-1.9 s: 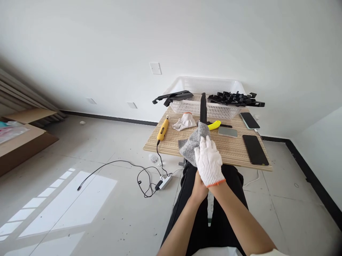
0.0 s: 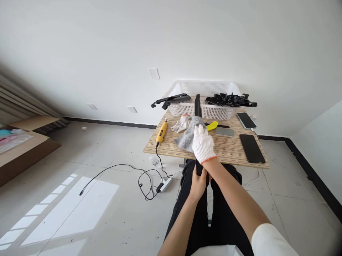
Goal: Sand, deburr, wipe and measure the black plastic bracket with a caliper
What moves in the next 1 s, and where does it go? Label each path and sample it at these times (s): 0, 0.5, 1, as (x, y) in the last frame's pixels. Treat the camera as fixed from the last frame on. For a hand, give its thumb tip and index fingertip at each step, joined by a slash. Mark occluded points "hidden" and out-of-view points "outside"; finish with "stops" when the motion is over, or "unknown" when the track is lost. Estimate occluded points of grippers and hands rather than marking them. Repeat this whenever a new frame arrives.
grey wiping cloth: (189, 135) (190, 134) (188, 163)
right hand: (199, 137)/(196, 126) (200, 135)/(196, 124) (196, 167)/(197, 157)

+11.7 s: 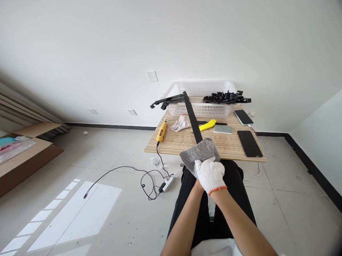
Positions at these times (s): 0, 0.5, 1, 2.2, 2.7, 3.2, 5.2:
long black plastic bracket: hidden (199, 129) (206, 127) (191, 132) (186, 129) (176, 112) (197, 126)
grey wiping cloth: (199, 154) (202, 159) (199, 160) (207, 156) hidden hidden (182, 131)
right hand: (198, 160)/(216, 158) (204, 160)/(211, 160) (209, 163)/(210, 158) (209, 163)/(207, 162) unknown

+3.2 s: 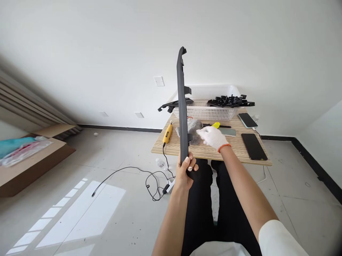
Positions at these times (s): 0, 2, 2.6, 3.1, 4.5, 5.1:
long black plastic bracket: (183, 114) (201, 128) (200, 128) (199, 128) (201, 129) (207, 134)
black caliper: (212, 125) hidden (207, 119) (215, 118) (208, 122) (203, 122)
left hand: (191, 156)/(188, 155) (205, 153)/(203, 145) (203, 150)/(204, 143) (202, 151)/(204, 147) (205, 152)/(209, 144) (211, 155)/(218, 149)

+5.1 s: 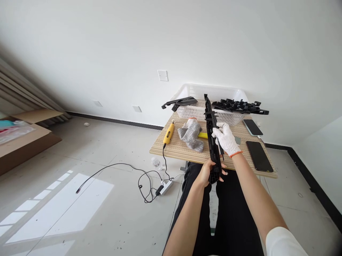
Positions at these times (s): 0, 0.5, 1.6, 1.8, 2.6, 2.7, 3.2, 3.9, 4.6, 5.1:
long black plastic bracket: (212, 139) (212, 139) (210, 139) (210, 139) (210, 134) (213, 134) stops
black caliper: (215, 128) (215, 125) (213, 126) (213, 126) (225, 148) (226, 153) (222, 155) (222, 155) (221, 155) (227, 154)
left hand: (215, 163)/(222, 156) (217, 162)/(224, 157) (216, 162)/(222, 161) (216, 161)/(221, 159) (219, 161)/(215, 150) (220, 161)/(215, 149) (221, 161)/(215, 150) (221, 162)/(217, 152) stops
right hand: (213, 129)/(216, 126) (214, 130)/(219, 125) (211, 128)/(215, 128) (211, 129)/(217, 125) (226, 152)/(228, 149) (227, 160)/(229, 156) (224, 161)/(225, 158) (225, 161)/(224, 162) (224, 162)/(226, 157) (230, 160)/(231, 157)

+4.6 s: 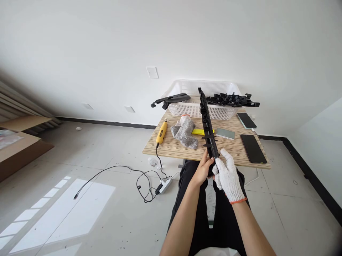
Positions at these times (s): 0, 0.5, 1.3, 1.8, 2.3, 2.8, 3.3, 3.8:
long black plastic bracket: (206, 128) (209, 129) (198, 123) (172, 72) (171, 81) (177, 92) stops
black caliper: (215, 151) (220, 149) stops
left hand: (214, 158)/(212, 147) (215, 158)/(212, 147) (192, 153)/(189, 147) (165, 92)/(167, 91) (157, 97)/(161, 93) (162, 101)/(167, 98) (167, 101)/(167, 94) (172, 97)/(167, 94)
right hand: (217, 157)/(220, 152) (223, 155)/(225, 151) (225, 158)/(228, 152) (224, 158)/(227, 153) (224, 157)/(224, 153) stops

